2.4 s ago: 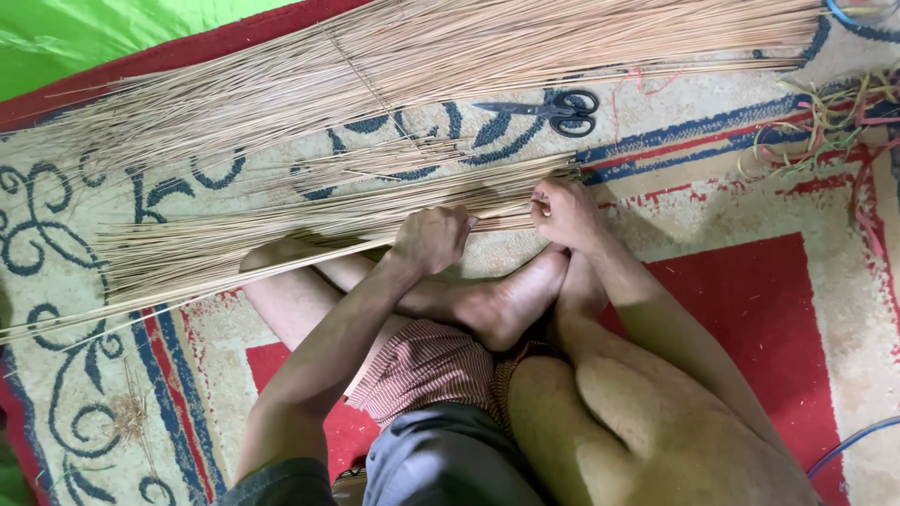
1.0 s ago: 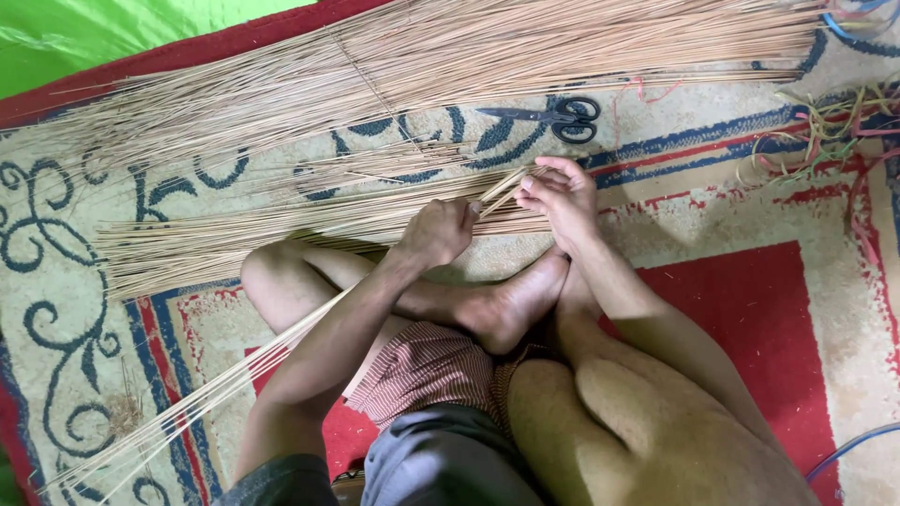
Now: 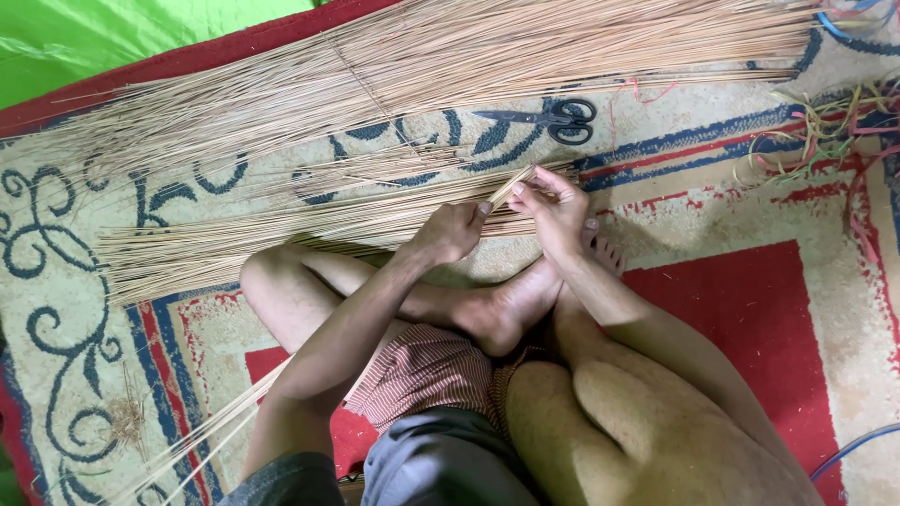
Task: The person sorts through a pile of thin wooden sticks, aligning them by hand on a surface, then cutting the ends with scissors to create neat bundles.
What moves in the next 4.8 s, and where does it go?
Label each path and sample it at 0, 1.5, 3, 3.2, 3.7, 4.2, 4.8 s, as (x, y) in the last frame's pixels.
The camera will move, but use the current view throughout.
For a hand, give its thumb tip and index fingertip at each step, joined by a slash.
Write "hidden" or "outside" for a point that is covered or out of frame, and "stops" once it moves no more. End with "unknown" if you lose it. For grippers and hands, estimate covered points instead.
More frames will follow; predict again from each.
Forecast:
small bundle of thin wooden sticks: (352, 312) (324, 252) (304, 228) (305, 261) (319, 263) (307, 260) (316, 265)
left hand: (488, 213)/(477, 237) (503, 244)/(474, 253) (482, 218)/(470, 217) (496, 225)/(478, 232) (492, 230)/(480, 237) stops
right hand: (521, 186)/(538, 163) (550, 158)/(532, 148) (519, 215)/(541, 217) (525, 206)/(546, 209) (535, 216)/(554, 214) stops

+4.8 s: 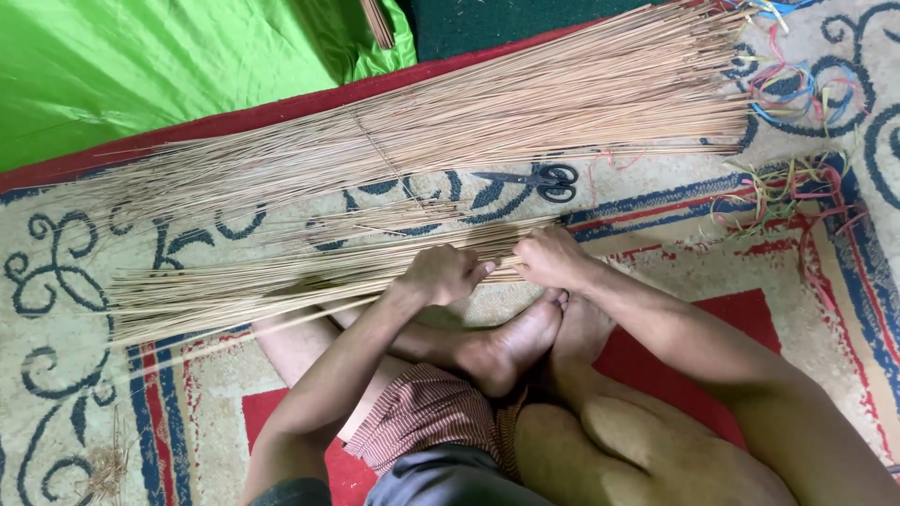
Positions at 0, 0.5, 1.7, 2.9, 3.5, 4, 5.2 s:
small bundle of thin wooden sticks: (309, 304) (302, 297) (315, 300) (296, 273) (304, 303) (307, 333) (307, 326)
left hand: (488, 274)/(466, 280) (473, 272)/(461, 279) (488, 278)/(476, 283) (469, 263)/(462, 265) (486, 273)/(478, 277) (466, 260)/(453, 264) (466, 247)/(455, 250)
right hand: (518, 268)/(532, 266) (515, 271)/(537, 269) (538, 188)/(500, 220) (529, 265)/(528, 253) (522, 261)/(525, 254) (551, 246)/(550, 228) (543, 246)/(546, 250)

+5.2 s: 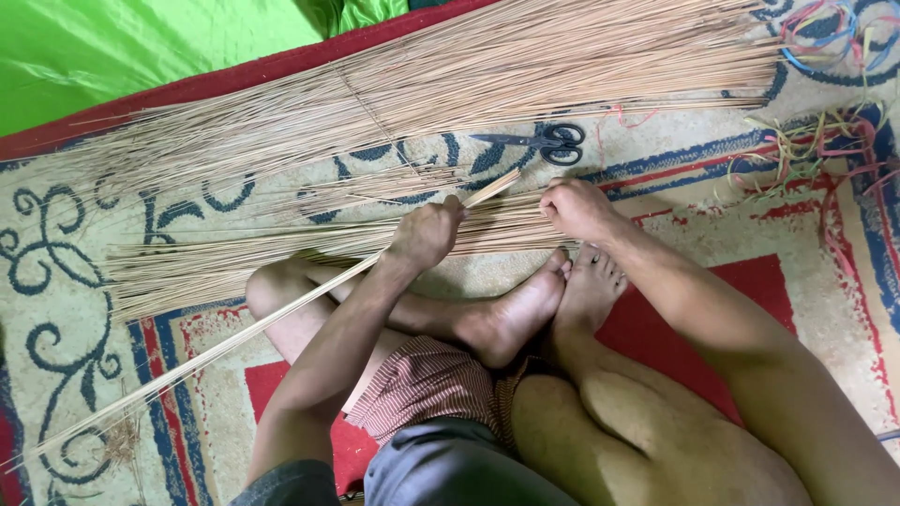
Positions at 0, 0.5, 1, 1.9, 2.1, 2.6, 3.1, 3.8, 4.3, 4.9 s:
small bundle of thin wooden sticks: (302, 301) (299, 262) (319, 317) (397, 312) (397, 312) (400, 313) (333, 265) (317, 250) (292, 248) (297, 252)
left hand: (465, 216)/(454, 218) (463, 181)/(448, 187) (481, 229)/(468, 241) (488, 200)/(481, 223) (490, 202)/(483, 223) (497, 205)/(489, 225) (491, 240)/(472, 242) (485, 247)/(469, 247) (492, 242)/(467, 243) (485, 236)/(467, 232)
right hand: (549, 212)/(552, 217) (538, 207)/(533, 205) (544, 199)/(543, 184) (530, 159)/(540, 135) (529, 156)/(542, 136) (536, 143)/(542, 140) (579, 121)/(522, 150) (528, 155)/(492, 193) (517, 240)/(531, 243) (518, 226)/(534, 226)

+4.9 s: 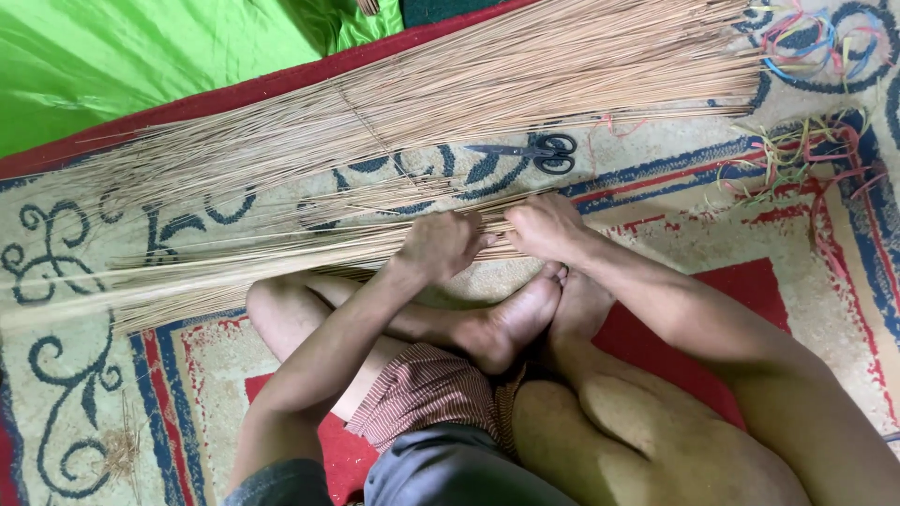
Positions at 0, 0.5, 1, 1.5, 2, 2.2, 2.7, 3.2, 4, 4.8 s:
small bundle of thin wooden sticks: (295, 263) (285, 244) (284, 260) (288, 282) (290, 277) (291, 291) (291, 289) (291, 269) (313, 270) (321, 285)
left hand: (480, 244)/(462, 241) (471, 234)/(465, 233) (471, 237)/(465, 245) (481, 237)/(467, 249) (488, 243)/(466, 247) (481, 249)/(470, 254) (486, 247)/(469, 256) (479, 245)/(466, 241) (486, 239)/(470, 246) (491, 245)/(476, 257)
right hand: (513, 235)/(528, 235) (509, 241)/(533, 243) (508, 242)/(537, 238) (515, 222)/(525, 218) (513, 238)/(530, 234) (518, 230)/(530, 227) (523, 228)/(529, 225) (515, 243)/(531, 239) (554, 136)/(505, 182) (584, 131)/(518, 173)

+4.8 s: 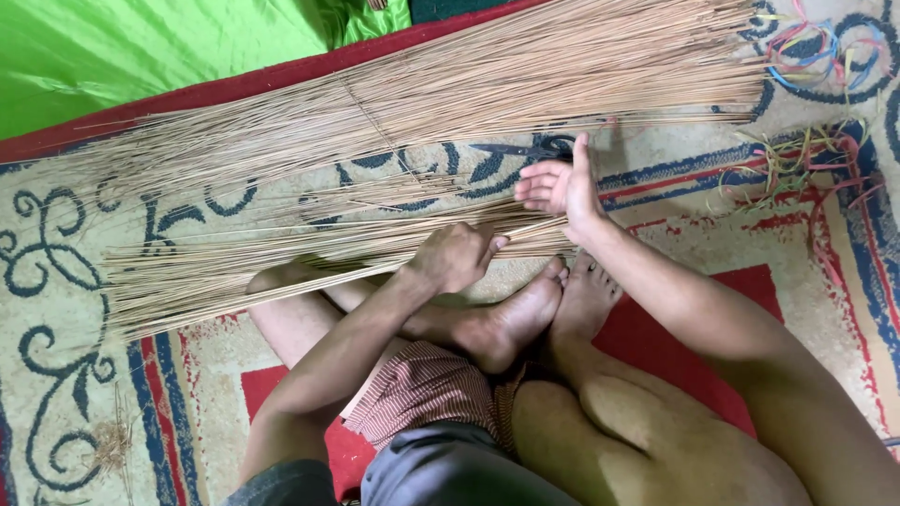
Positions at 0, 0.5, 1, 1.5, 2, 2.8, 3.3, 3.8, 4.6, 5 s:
small bundle of thin wooden sticks: (323, 280) (293, 263) (294, 281) (304, 302) (303, 298) (304, 300) (302, 290) (301, 288) (312, 323) (346, 324)
left hand: (497, 246)/(480, 257) (482, 267)/(470, 270) (484, 255)/(472, 258) (461, 248)/(445, 250) (461, 243)/(445, 245) (458, 242)/(445, 245) (455, 229)/(440, 232) (464, 216)/(448, 211) (468, 252)/(461, 259) (473, 233)/(464, 253)
right hand: (593, 135)/(525, 174) (518, 273)/(536, 285) (522, 234)/(518, 224) (550, 247)/(546, 225) (551, 232)/(559, 237) (559, 226)/(559, 225) (552, 212)/(556, 213) (548, 203)/(554, 216) (530, 220)/(528, 212) (529, 194)/(537, 174)

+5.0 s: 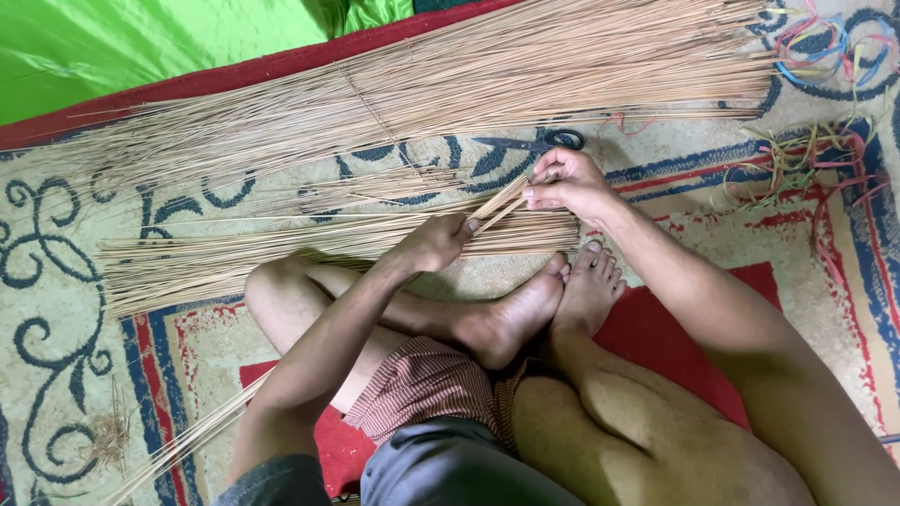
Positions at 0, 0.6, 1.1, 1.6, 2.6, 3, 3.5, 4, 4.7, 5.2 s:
small bundle of thin wooden sticks: (345, 320) (358, 309) (368, 312) (368, 312) (373, 315) (386, 316) (391, 316) (397, 316) (332, 295) (324, 291)
left hand: (473, 227)/(463, 248) (468, 217)/(458, 239) (470, 218)/(466, 245) (468, 218)/(461, 239) (469, 214)/(465, 240) (470, 215)/(466, 245) (472, 217)/(466, 247) (472, 213)/(470, 240) (496, 245)/(477, 259) (491, 248)/(474, 260)
right hand: (529, 188)/(537, 167) (525, 165)/(534, 143) (527, 166)/(536, 139) (525, 164)/(534, 137) (521, 165)/(532, 137) (519, 166)/(529, 137) (517, 167)/(528, 137) (514, 169)/(525, 137) (565, 126)/(511, 164) (568, 131)/(508, 171)

